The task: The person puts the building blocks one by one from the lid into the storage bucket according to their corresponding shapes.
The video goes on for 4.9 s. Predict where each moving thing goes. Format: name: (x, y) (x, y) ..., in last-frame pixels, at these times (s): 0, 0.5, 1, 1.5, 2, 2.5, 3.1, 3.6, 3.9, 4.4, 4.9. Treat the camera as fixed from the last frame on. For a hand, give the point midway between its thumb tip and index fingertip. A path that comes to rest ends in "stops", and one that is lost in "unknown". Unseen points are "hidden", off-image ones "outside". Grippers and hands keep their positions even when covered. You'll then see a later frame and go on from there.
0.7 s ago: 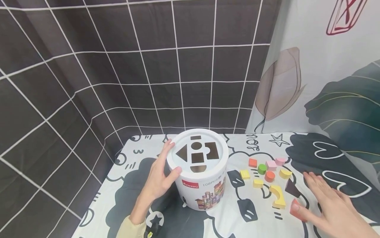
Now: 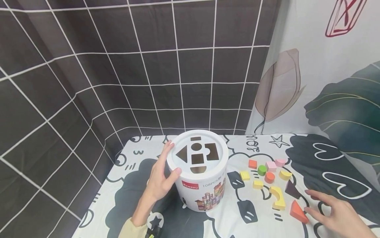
orange triangular block: (298, 212) (298, 212) (298, 212) (298, 212) (296, 212) (296, 212) (293, 202) (284, 186) (275, 176) (255, 161) (232, 149)
right hand: (309, 203) (307, 210) (307, 211) (304, 212) (302, 213) (302, 212) (299, 201) (291, 186) (282, 174) (262, 160) (239, 148)

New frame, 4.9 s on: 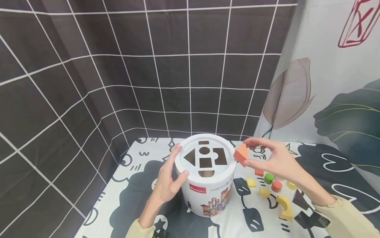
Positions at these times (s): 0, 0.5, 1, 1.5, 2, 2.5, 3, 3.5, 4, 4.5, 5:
orange triangular block: (241, 153) (219, 149) (200, 149) (192, 151) hidden hidden hidden hidden hidden hidden hidden
right hand: (248, 153) (224, 149) (205, 150) (196, 152) (200, 150) (248, 141) (296, 154) (306, 179) (303, 194) (306, 200) (311, 201)

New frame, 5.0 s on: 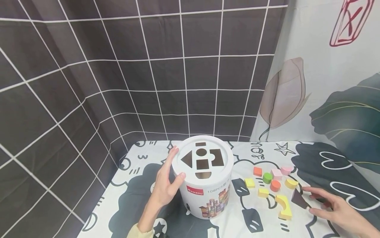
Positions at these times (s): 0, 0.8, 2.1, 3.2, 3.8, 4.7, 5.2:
dark purple triangular block: (299, 200) (299, 200) (297, 200) (278, 172) (261, 162) (225, 148) (203, 148)
right hand: (309, 199) (308, 200) (302, 198) (284, 172) (267, 162) (231, 148) (210, 148)

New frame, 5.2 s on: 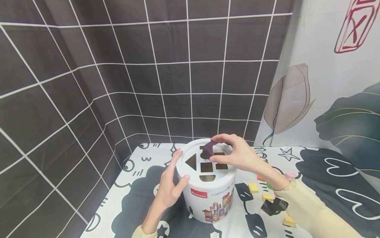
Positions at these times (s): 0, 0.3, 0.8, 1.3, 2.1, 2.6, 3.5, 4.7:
dark purple triangular block: (207, 150) (200, 152) (193, 155) (191, 159) hidden hidden hidden hidden
right hand: (214, 151) (205, 153) (198, 156) (196, 162) (231, 146) (265, 161) (294, 193) (298, 211)

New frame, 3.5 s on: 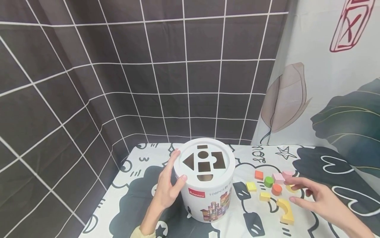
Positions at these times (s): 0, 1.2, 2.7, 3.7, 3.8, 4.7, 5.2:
yellow arch block: (287, 211) (287, 211) (287, 211) (282, 197) (281, 196) (267, 175) (261, 167)
right hand: (291, 191) (296, 209) (292, 212) (286, 199) (285, 197) (272, 176) (265, 167)

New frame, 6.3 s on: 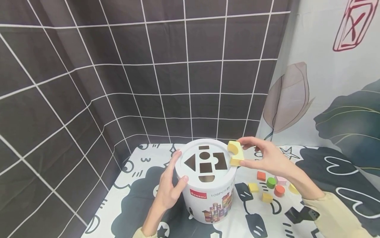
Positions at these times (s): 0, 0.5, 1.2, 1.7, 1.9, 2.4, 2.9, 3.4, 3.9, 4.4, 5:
yellow arch block: (236, 153) (226, 153) (221, 156) hidden hidden hidden hidden hidden hidden hidden hidden
right hand: (242, 153) (231, 153) (227, 156) (227, 157) (232, 153) (260, 155) (280, 165) (295, 172) (303, 178) (304, 183) (302, 186)

